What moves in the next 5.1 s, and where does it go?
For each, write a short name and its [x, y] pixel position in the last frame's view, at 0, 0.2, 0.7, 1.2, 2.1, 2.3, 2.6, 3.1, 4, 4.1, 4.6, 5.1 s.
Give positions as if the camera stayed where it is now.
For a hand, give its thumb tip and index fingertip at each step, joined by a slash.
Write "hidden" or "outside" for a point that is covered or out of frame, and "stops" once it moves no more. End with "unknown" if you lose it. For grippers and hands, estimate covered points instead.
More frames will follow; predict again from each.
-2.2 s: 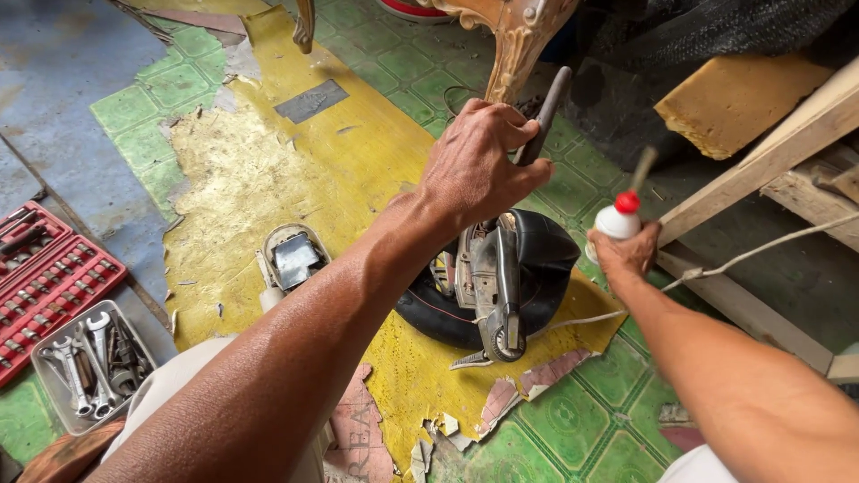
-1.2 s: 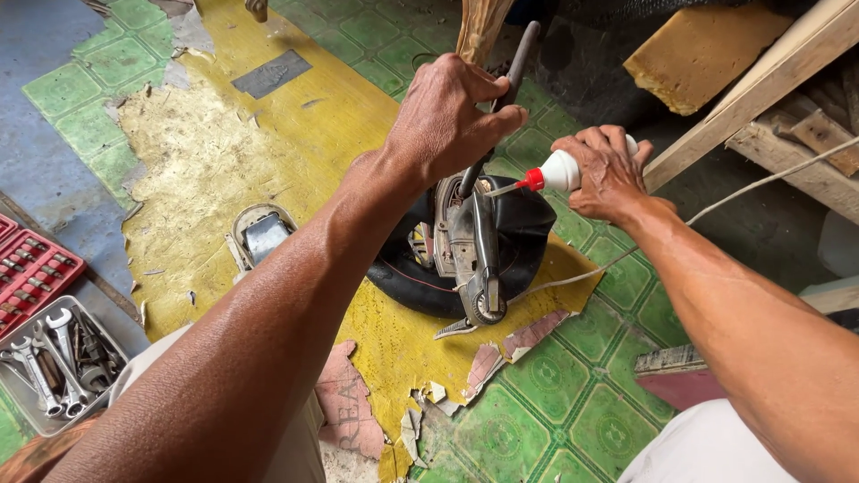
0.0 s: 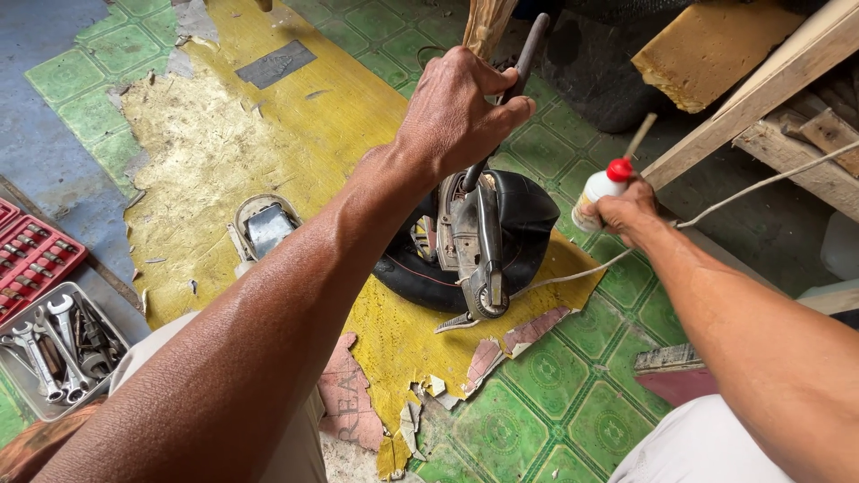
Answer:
white squeeze bottle with red cap: [600, 197] [593, 215] [586, 227] stops
left hand: [525, 105]/[512, 75] [524, 106]/[510, 78] [524, 104]/[509, 86] [510, 93]/[508, 87] [503, 102]/[501, 82] [492, 116]/[496, 86] [499, 118]/[489, 76] stops
right hand: [585, 211]/[614, 187] [582, 219]/[603, 204] [569, 223]/[568, 233] [502, 52]/[505, 85] [514, 57]/[509, 67] [514, 52]/[507, 69] [517, 52]/[508, 69] [519, 47]/[508, 62] stops

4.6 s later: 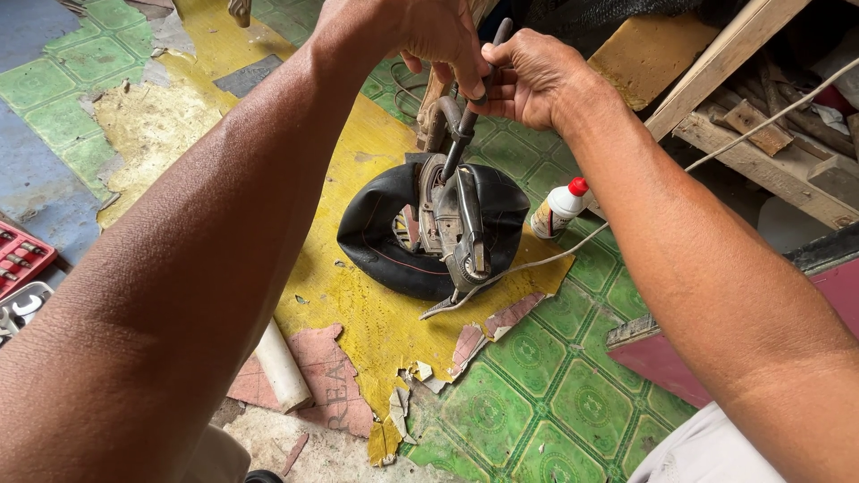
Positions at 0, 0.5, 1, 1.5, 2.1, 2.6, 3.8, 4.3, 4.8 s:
left hand: [474, 101]/[466, 68] [472, 99]/[466, 68] [473, 98]/[470, 69] [470, 100]/[474, 80] [473, 89]/[477, 81] [467, 117]/[450, 119] [487, 99]/[470, 125] [478, 71]/[489, 119] [477, 77]/[484, 120]
right hand: [486, 46]/[475, 62] [485, 46]/[475, 63] [486, 48]/[475, 66] [476, 54]/[469, 69] [475, 86]/[479, 95] [486, 70]/[498, 103] [481, 63]/[481, 104] [492, 67]/[483, 110] [492, 73]/[483, 114]

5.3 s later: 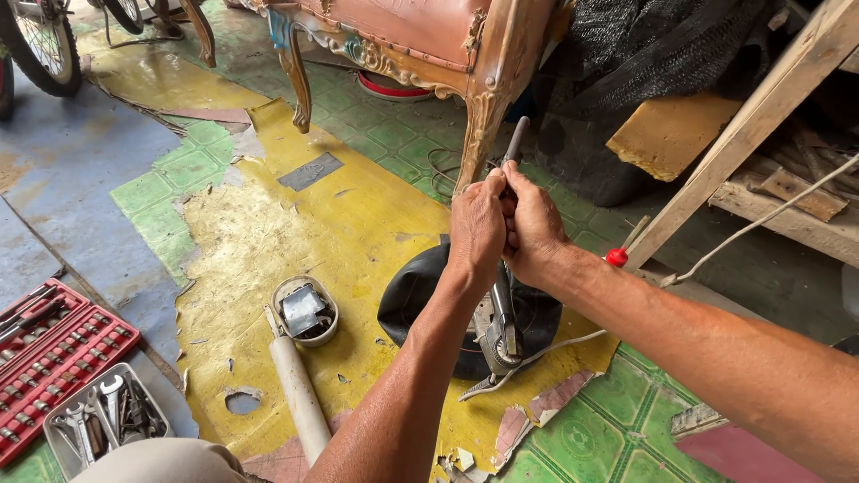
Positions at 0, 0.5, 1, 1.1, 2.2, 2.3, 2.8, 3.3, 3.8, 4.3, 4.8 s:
white squeeze bottle with red cap: [596, 279] [596, 279] [596, 279] [596, 279] [596, 279] [596, 279] [596, 279] [592, 284] [592, 276] [580, 246] [571, 230]
left hand: [499, 170]/[508, 204] [499, 169]/[506, 205] [495, 170]/[508, 204] [496, 169]/[507, 203] [497, 169]/[482, 204] [497, 168]/[477, 195] [503, 167]/[491, 184] stops
right hand: [513, 162]/[504, 196] [515, 164]/[503, 195] [515, 161]/[507, 197] [514, 160]/[510, 198] [525, 155]/[528, 187] [544, 154]/[546, 180] [594, 212]/[594, 226] [578, 274]/[603, 269] [577, 277]/[621, 255] [590, 269]/[576, 228] [588, 253]/[561, 216]

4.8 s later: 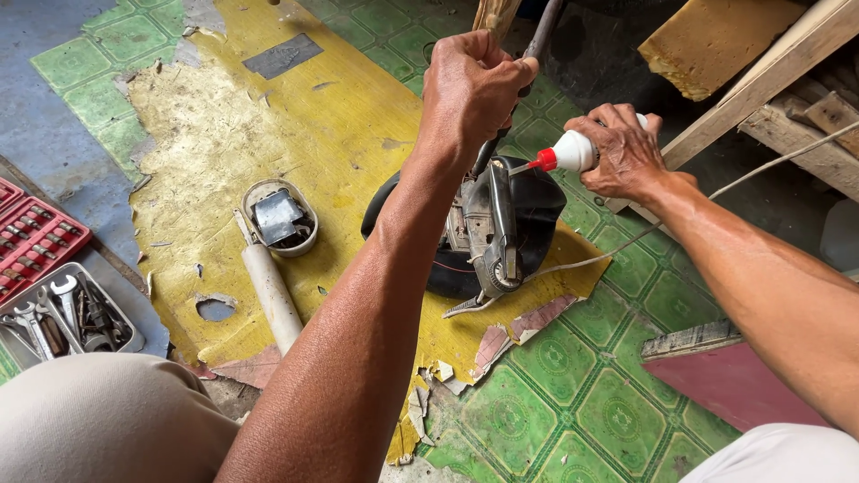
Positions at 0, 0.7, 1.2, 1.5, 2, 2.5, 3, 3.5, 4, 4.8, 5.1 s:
white squeeze bottle with red cap: [593, 145] [597, 144] [596, 151] [597, 178] [589, 200] stops
left hand: [531, 58]/[508, 80] [529, 59]/[505, 81] [528, 61]/[505, 81] [529, 59]/[507, 78] [526, 61]/[505, 83] [530, 59]/[504, 81] [539, 61]/[522, 75] [545, 79]/[523, 90] [514, 65]/[507, 78] [511, 60]/[494, 84] [516, 62]/[493, 90]
right hand: [590, 176]/[569, 133] [595, 173]/[570, 133] [589, 183]/[581, 132] [584, 190]/[600, 174] [577, 208]/[591, 221] [537, 9]/[545, 52] [532, 31]/[547, 48] [542, 43]/[553, 56] [521, 30]/[532, 52] [521, 21]/[524, 49] [524, 20]/[528, 49]

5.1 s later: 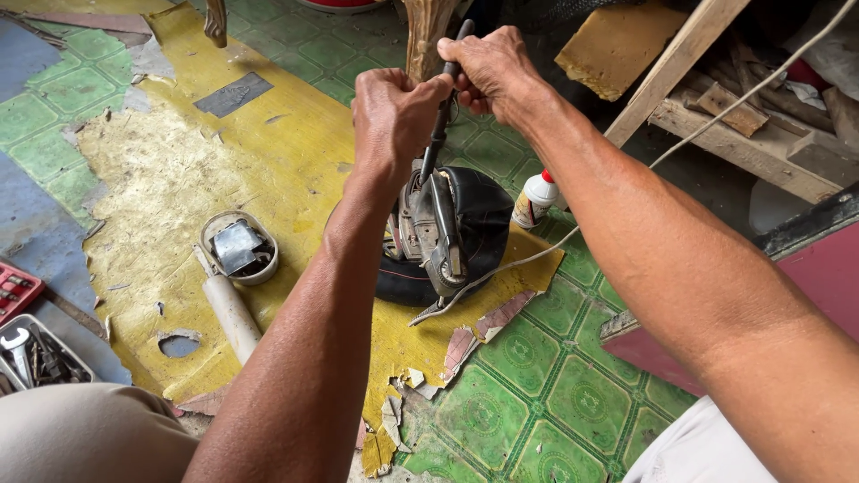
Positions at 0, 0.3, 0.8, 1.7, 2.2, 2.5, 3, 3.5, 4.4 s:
left hand: [440, 81]/[423, 107] [443, 79]/[426, 109] [445, 75]/[429, 100] [446, 76]/[428, 103] [445, 77]/[430, 103] [446, 76]/[430, 104] [441, 78]/[427, 108] [459, 75]/[436, 95] [446, 68]/[443, 113]

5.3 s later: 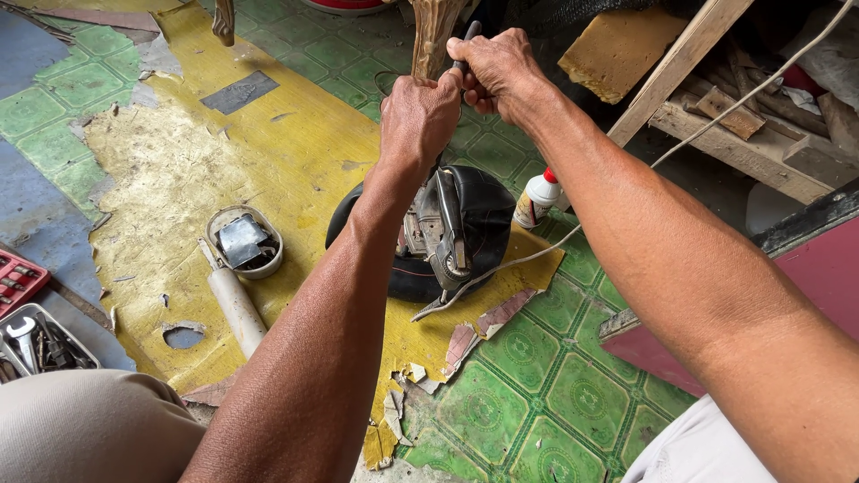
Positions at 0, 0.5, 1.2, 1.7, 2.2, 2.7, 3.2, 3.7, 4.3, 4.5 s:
left hand: [455, 69]/[451, 117] [455, 68]/[451, 116] [454, 70]/[452, 115] [455, 67]/[452, 114] [456, 68]/[453, 115] [454, 69]/[453, 118] [441, 57]/[431, 89] [437, 120]/[444, 65] [443, 89]/[432, 71] [443, 88]/[431, 71]
right hand: [455, 43]/[461, 69] [454, 44]/[462, 68] [454, 43]/[462, 70] [455, 44]/[462, 69] [455, 44]/[463, 70] [454, 42]/[461, 70] [504, 75]/[504, 91] [483, 86]/[492, 33] [465, 90]/[476, 42] [467, 89]/[477, 42]

